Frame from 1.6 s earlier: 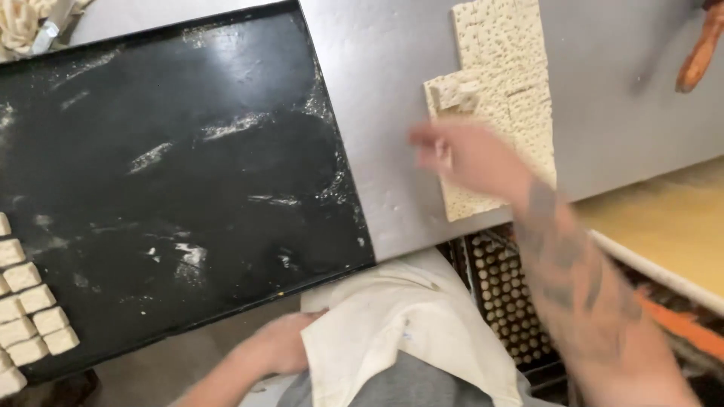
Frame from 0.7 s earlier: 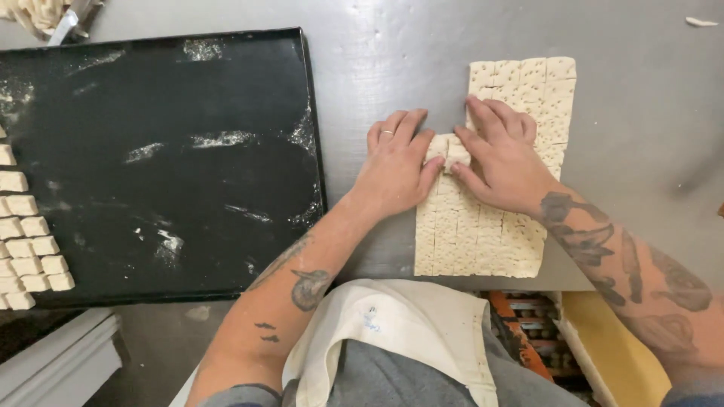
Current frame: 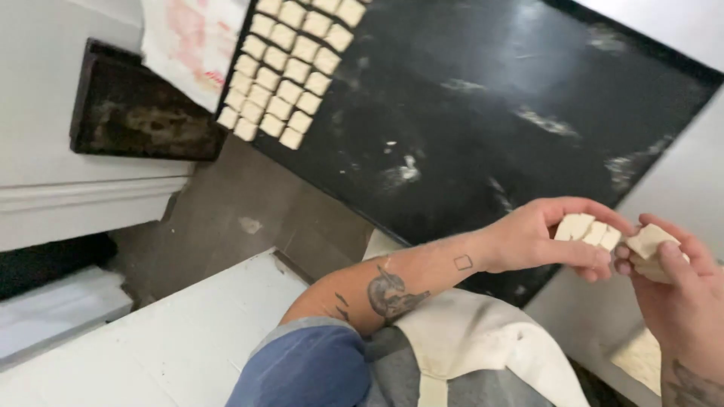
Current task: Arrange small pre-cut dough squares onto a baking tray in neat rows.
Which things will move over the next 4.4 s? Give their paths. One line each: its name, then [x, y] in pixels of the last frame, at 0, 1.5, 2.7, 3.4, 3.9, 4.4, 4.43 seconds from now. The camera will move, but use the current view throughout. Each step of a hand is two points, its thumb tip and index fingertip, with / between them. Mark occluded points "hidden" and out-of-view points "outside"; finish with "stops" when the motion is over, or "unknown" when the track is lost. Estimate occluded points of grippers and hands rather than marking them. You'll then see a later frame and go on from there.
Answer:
stack of dough squares: [586, 233] [246, 82] outside outside outside outside outside
stack of dough squares: [654, 251] [314, 170] outside outside outside [439, 4] [435, 8]
left hand: [593, 253]/[610, 220] [259, 104]/[276, 84] outside outside outside outside outside
right hand: [650, 247]/[645, 219] [309, 162]/[315, 154] outside [421, 22]/outside [421, 12]/[424, 1] [424, 16]/outside [421, 23]/outside

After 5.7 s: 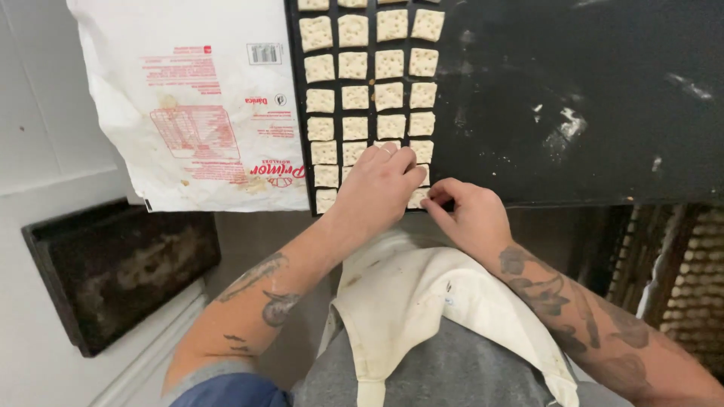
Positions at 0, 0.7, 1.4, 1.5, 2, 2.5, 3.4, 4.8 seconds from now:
stack of dough squares: hidden hidden outside outside outside outside outside [478, 12]
stack of dough squares: hidden hidden hidden outside outside outside [608, 17] [509, 33]
left hand: [414, 178]/[416, 179] [408, 176]/[414, 169] outside outside outside outside outside [487, 1]/outside
right hand: [428, 203]/[432, 196] [572, 213]/[563, 208] outside outside outside outside [586, 32]/outside [493, 44]/[509, 22]

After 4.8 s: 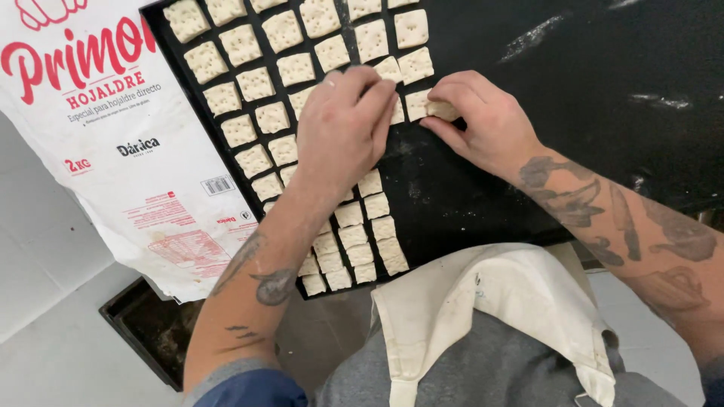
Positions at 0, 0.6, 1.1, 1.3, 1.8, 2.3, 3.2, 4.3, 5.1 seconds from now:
stack of dough squares: [393, 109] [372, 141] [393, 139] [402, 137] [426, 131] hidden hidden hidden hidden
stack of dough squares: [436, 107] [448, 135] [422, 134] [425, 132] [435, 126] hidden hidden hidden hidden
stack of dough squares: hidden hidden hidden hidden hidden hidden outside outside [705, 214]
left hand: [398, 96]/[392, 90] [366, 150]/[381, 121] [393, 124]/[393, 120] [385, 116]/[385, 112] [426, 104]/[421, 101] [435, 82]/[443, 65] outside outside outside/[722, 176]
right hand: [424, 115]/[433, 94] [442, 129]/[430, 114] [414, 121]/[418, 114] [419, 100]/[417, 97] [421, 143]/[422, 134] [526, 205]/[522, 190] outside outside outside/[697, 154]

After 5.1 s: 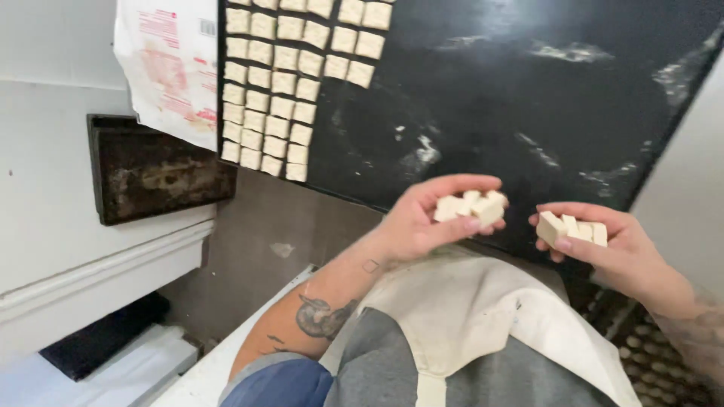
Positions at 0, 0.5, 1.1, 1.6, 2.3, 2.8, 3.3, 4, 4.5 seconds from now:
stack of dough squares: [469, 208] [334, 91] [293, 92] [327, 112] [323, 136] [316, 156] hidden hidden hidden
stack of dough squares: [571, 232] [366, 112] [374, 130] [355, 133] [346, 146] [337, 167] hidden hidden hidden
left hand: [477, 227]/[496, 190] [331, 107]/[333, 88] [301, 108]/[315, 80] [317, 123]/[323, 116] [316, 144]/[321, 140] [308, 161]/[319, 151] [289, 169]/[293, 167] [480, 199]/[493, 181] outside
right hand: [551, 243]/[535, 215] [361, 119]/[360, 98] [364, 132]/[369, 96] [349, 134]/[352, 124] [346, 153]/[343, 144] [340, 175]/[338, 159] [346, 185]/[345, 174] [570, 181]/[582, 131] outside

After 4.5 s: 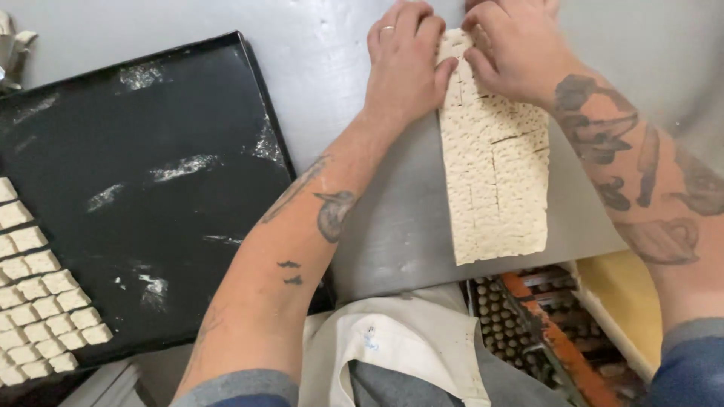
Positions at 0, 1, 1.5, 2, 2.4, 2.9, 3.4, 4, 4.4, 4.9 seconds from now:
stack of dough squares: [449, 43] [455, 109] [457, 139] [285, 245] [4, 385] [95, 348] [100, 348] [22, 363] outside outside
stack of dough squares: [466, 41] [484, 103] [487, 133] [389, 172] [217, 304] [142, 348] [134, 348] [148, 334] [160, 311] [81, 126]
left hand: [454, 63]/[437, 19] [458, 128]/[451, 100] [456, 163]/[456, 126] [302, 257]/[286, 220] [35, 385]/[17, 365] [95, 357]/[97, 353] [96, 353]/[98, 352] [44, 356]/[35, 355] outside outside
right hand: [474, 49]/[470, 23] [477, 122]/[480, 93] [485, 158]/[482, 120] [381, 190]/[367, 154] [213, 317]/[208, 284] [126, 348]/[131, 344] [120, 352]/[131, 350] [133, 338]/[143, 333] [140, 329]/[153, 299] [81, 128]/[65, 117]

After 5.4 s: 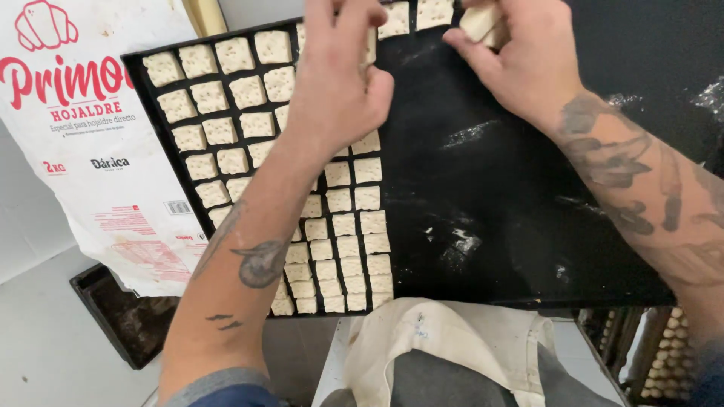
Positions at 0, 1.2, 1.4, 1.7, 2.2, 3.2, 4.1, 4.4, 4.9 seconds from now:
stack of dough squares: [369, 45] [401, 102] [401, 94] hidden hidden hidden hidden hidden hidden
stack of dough squares: [483, 23] [447, 94] [433, 88] [439, 89] hidden hidden hidden hidden hidden
left hand: [376, 68]/[386, 31] [399, 114]/[400, 86] [406, 107]/[395, 99] [431, 72]/[435, 62] [487, 130]/[492, 112] outside outside outside outside
right hand: [452, 40]/[471, 25] [449, 104]/[438, 74] [420, 105]/[442, 90] [430, 143]/[443, 99] [559, 265]/[566, 265] outside outside outside outside

